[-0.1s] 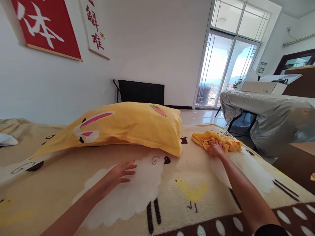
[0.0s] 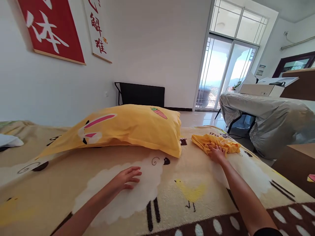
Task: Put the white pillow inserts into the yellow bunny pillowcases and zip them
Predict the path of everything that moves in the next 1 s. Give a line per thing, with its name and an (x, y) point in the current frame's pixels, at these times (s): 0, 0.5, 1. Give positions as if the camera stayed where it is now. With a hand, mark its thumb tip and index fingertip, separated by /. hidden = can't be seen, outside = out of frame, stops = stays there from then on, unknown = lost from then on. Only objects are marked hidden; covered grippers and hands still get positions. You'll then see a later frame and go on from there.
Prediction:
empty yellow bunny pillowcase: (216, 144) (228, 147) (215, 207)
left hand: (139, 168)/(141, 169) (192, 203)/(184, 169) (154, 184)/(150, 193)
right hand: (211, 150)/(210, 147) (224, 133)/(221, 130) (191, 229)/(181, 183)

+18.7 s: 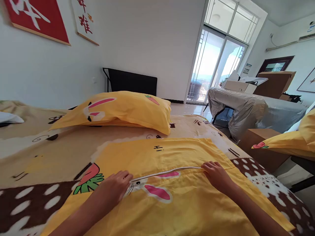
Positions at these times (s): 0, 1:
left hand: (126, 182)/(128, 186) (146, 176)/(149, 179)
right hand: (209, 173)/(206, 172) (184, 168)/(183, 170)

